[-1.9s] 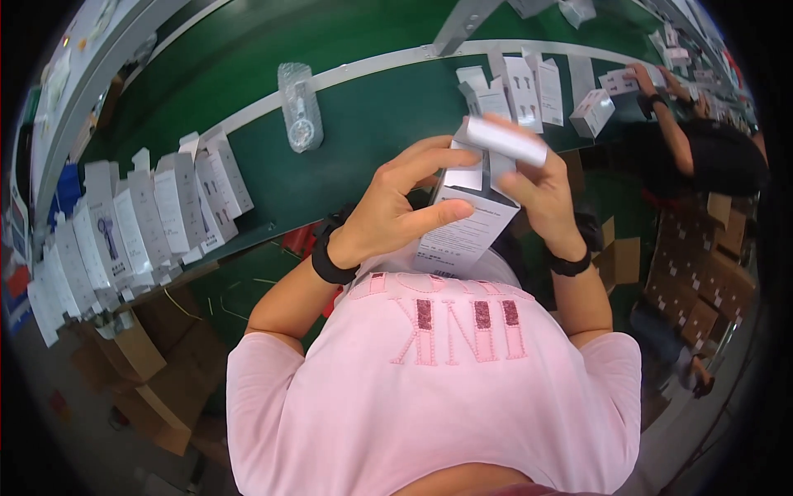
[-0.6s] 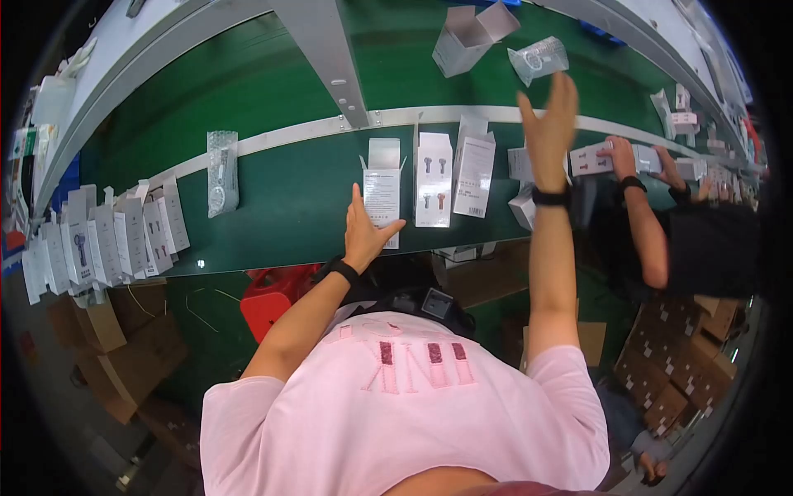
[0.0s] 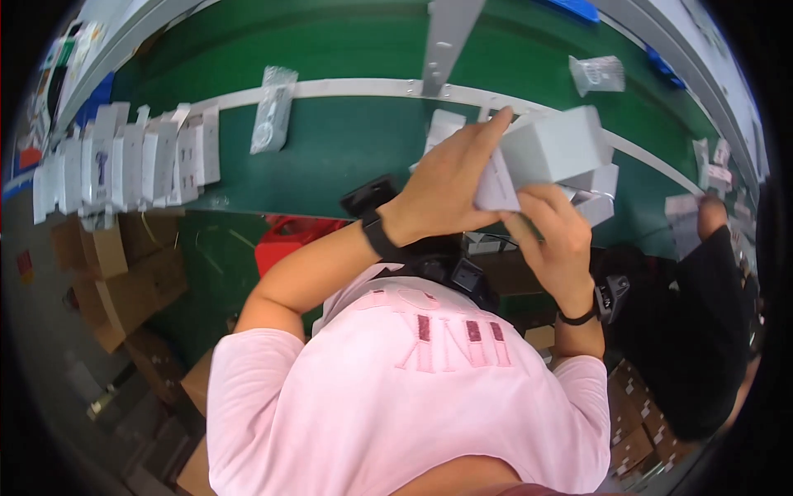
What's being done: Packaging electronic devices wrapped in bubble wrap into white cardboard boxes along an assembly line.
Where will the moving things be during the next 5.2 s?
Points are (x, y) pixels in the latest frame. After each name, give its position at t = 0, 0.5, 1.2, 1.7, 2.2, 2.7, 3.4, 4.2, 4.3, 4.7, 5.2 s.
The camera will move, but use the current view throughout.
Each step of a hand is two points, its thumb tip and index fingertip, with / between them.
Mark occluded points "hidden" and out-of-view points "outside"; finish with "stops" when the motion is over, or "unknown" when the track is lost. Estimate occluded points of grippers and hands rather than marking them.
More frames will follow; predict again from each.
white cardboard box: (539, 155) (322, 187) (278, 176) (278, 176) (278, 176) (278, 176) (295, 191) (317, 219) (317, 218) (321, 210) (309, 200)
bubble-wrapped device: (273, 110) (273, 110) (269, 106) (239, 147) (294, 237) (277, 228) (290, 112) stops
bubble-wrapped device: hidden hidden hidden hidden hidden hidden (404, 158) (353, 134) (356, 135) (367, 123) (314, 146)
left hand: (497, 202)/(493, 107) (346, 170)/(325, 119) (260, 142)/(253, 122) (213, 214)/(262, 163) (266, 244)/(270, 178) (250, 250)/(258, 182) (311, 156)/(300, 162) (319, 169)/(335, 179) (319, 168)/(334, 179) (317, 154)/(334, 172) (300, 170)/(320, 163)
right hand: (509, 216)/(513, 202) (373, 130)/(374, 95) (274, 88)/(270, 75) (173, 188)/(168, 116) (188, 281)/(218, 134) (223, 275)/(197, 194) (427, 111)/(432, 99) (366, 93)/(361, 94) (369, 91)/(366, 93) (388, 78)/(394, 75) (322, 191)/(321, 180)

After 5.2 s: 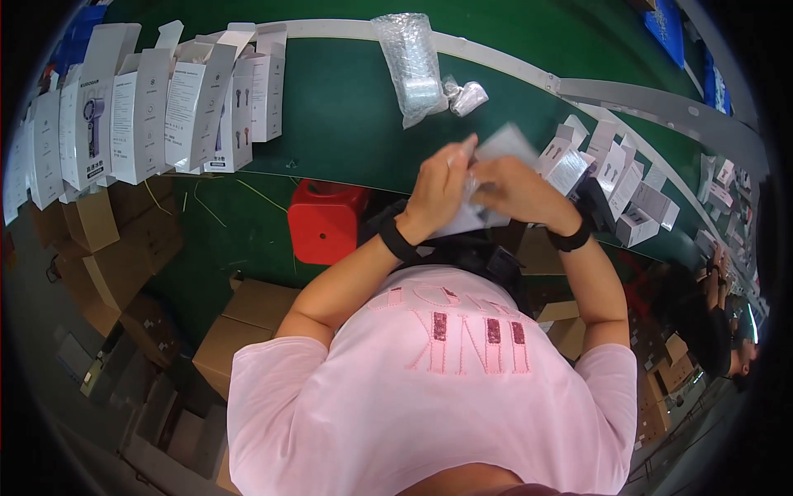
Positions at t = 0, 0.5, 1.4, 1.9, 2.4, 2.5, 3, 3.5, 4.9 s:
white cardboard box: (561, 165) (561, 165) (561, 165) (561, 165) (561, 165) (561, 165) (561, 165) (589, 187) (511, 168)
white cardboard box: (477, 198) (412, 179) (511, 303) (530, 292) (551, 306) (561, 306) (595, 282) (644, 221) (646, 217)
bubble-wrapped device: (477, 127) (415, 152) (515, 211) (573, 255) hidden hidden hidden hidden hidden
bubble-wrapped device: hidden hidden hidden (500, 77) (500, 77) (500, 77) (500, 77) (500, 77) (504, 57)
small plastic accessory bag: hidden hidden hidden hidden hidden hidden hidden (564, 178) (540, 105)
left hand: (450, 151)/(464, 143) (365, 142)/(394, 120) (522, 200)/(544, 230) (536, 295)/(560, 190) (572, 301)/(581, 243) (582, 301)/(590, 246) (599, 249)/(597, 187) (554, 211)/(564, 165) (505, 112)/(484, 62)
right hand: (480, 185)/(473, 169) (498, 84)/(499, 77) (557, 300)/(528, 286) (658, 292)/(682, 225) (594, 297)/(596, 263) (602, 300)/(603, 271) (615, 286)/(631, 256) (642, 220)/(666, 230) (523, 44)/(529, 11)

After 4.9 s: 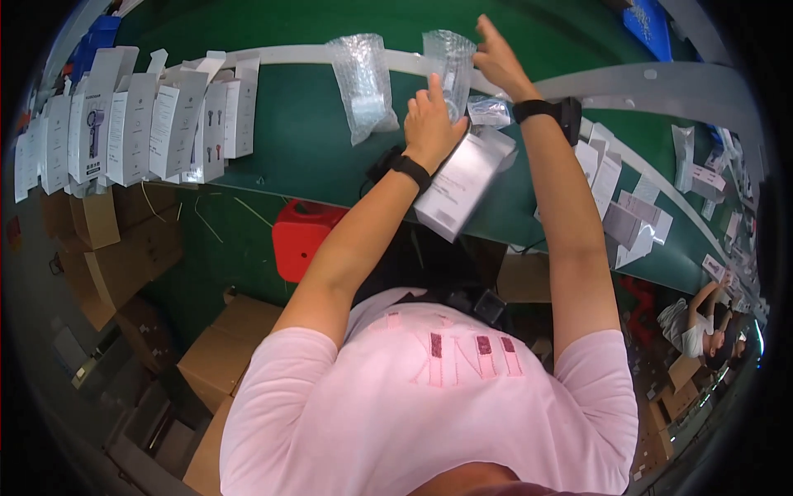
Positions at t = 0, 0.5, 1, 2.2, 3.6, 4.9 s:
white cardboard box: (463, 184) (463, 184) hidden (512, 256) (341, 150) (460, 331)
bubble-wrapped device: (449, 69) (428, 105) (497, 196) (683, 239) (347, 141) hidden
small plastic accessory bag: (489, 112) (489, 112) (489, 112) (489, 112) (492, 95) hidden
left hand: (455, 125)/(425, 77) (415, 140)/(402, 99) (451, 259)/(478, 193) (483, 292)/(482, 225) (343, 197)/(339, 127) (469, 332)/(501, 265)
right hand: (469, 53)/(474, 19) (458, 103)/(467, 88) (511, 293)/(638, 164) (758, 281)/(752, 225) (510, 91)/(511, 85) (520, 301)/(528, 243)

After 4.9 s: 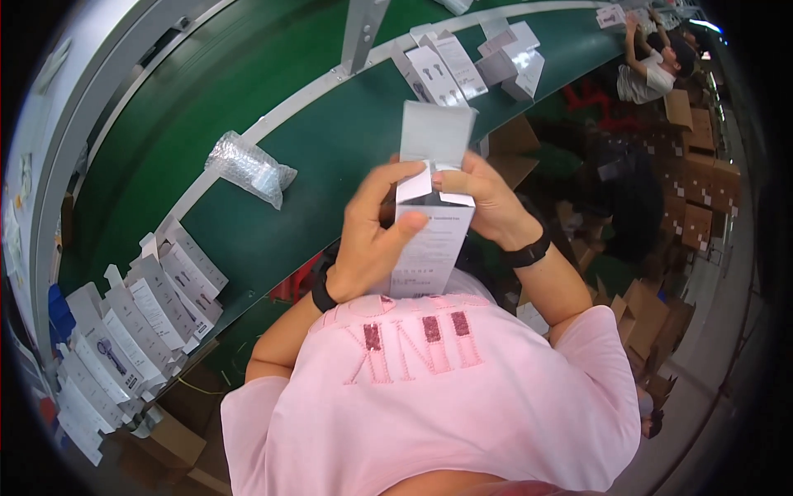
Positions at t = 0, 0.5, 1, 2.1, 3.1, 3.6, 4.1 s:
white cardboard box: (430, 229) (489, 204) (571, 93) (553, 42) stops
bubble-wrapped device: hidden hidden hidden (380, 25) (452, 112) (417, 128) (398, 115)
left hand: (434, 222)/(413, 167) (502, 180)/(474, 133) (495, 109)/(475, 75) (448, 78)/(421, 33) (477, 115)/(445, 82) (440, 132)/(419, 106) (411, 166)/(396, 140)
right hand: (447, 172)/(423, 140) (514, 168)/(494, 143) (590, 86)/(593, 64) (407, 6)/(415, 5) (457, 14)/(454, 12) (503, 75)/(484, 21) (466, 128)/(415, 5)

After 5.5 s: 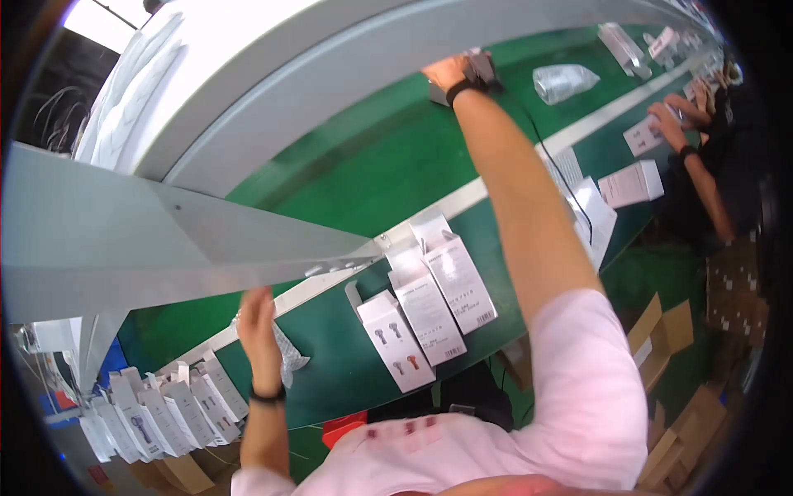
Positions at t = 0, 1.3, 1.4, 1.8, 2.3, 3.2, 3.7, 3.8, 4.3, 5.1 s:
white cardboard box: hidden (344, 384) (349, 377) (329, 385) (269, 429) (269, 429) (318, 390) (312, 395) (280, 398) (271, 393)
bubble-wrapped device: (285, 353) (285, 353) (285, 353) (285, 353) (263, 376) (335, 440) (300, 295) (291, 301) hidden hidden
small plastic accessory bag: hidden hidden hidden (302, 347) (302, 347) (302, 347) (302, 347) (302, 347) (303, 356) (305, 371)
left hand: (266, 296)/(265, 282) (338, 360)/(348, 349) (322, 345)/(352, 343) (337, 372)/(306, 362) (277, 420)/(244, 385) (331, 470)/(300, 421) (343, 386)/(305, 355) (340, 394)/(301, 362) (326, 394)/(280, 365) (323, 382)/(259, 369)
right hand: (428, 62)/(463, 41) (432, 411)/(407, 410) (417, 406)/(392, 401) (348, 363)/(326, 338) (235, 403)/(192, 366) (292, 434)/(290, 379) (287, 273)/(300, 243) (276, 270)/(286, 247) (273, 378)/(270, 361) (285, 374)/(279, 366)

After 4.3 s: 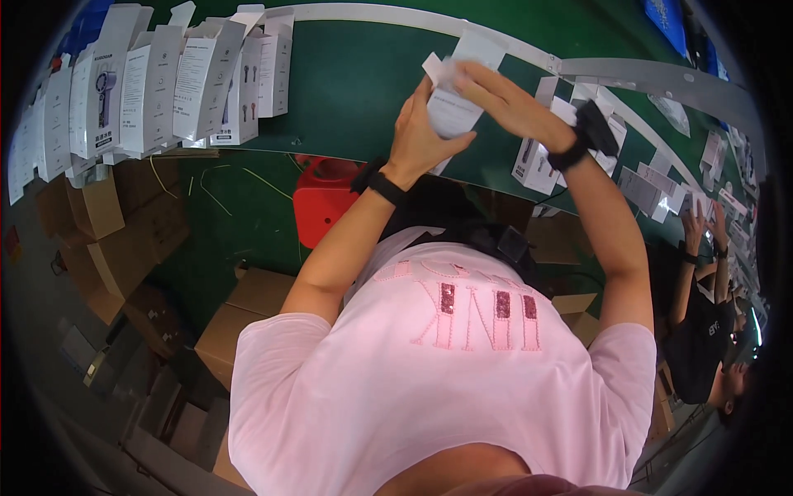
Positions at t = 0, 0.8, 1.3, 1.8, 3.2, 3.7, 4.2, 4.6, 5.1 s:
white cardboard box: (454, 105) (480, 94) (484, 134) (545, 264) (552, 257) (546, 247) (628, 251) (665, 231) (673, 226)
bubble-wrapped device: hidden hidden hidden hidden hidden hidden (682, 108) (618, 58) outside
left hand: (471, 137)/(430, 76) (486, 125)/(453, 60) (487, 145)/(448, 72) (549, 241)/(572, 195) (583, 238)/(594, 185) (566, 243)/(583, 181) (572, 146)/(564, 75) (604, 47)/(618, 9) outside
right hand: (468, 81)/(459, 64) (504, 90)/(488, 77) (513, 95)/(519, 60) (603, 224)/(605, 198) (600, 243)/(612, 204) (601, 236)/(596, 206) (649, 262)/(672, 240) (668, 236)/(679, 246) (699, 271)/(709, 275)

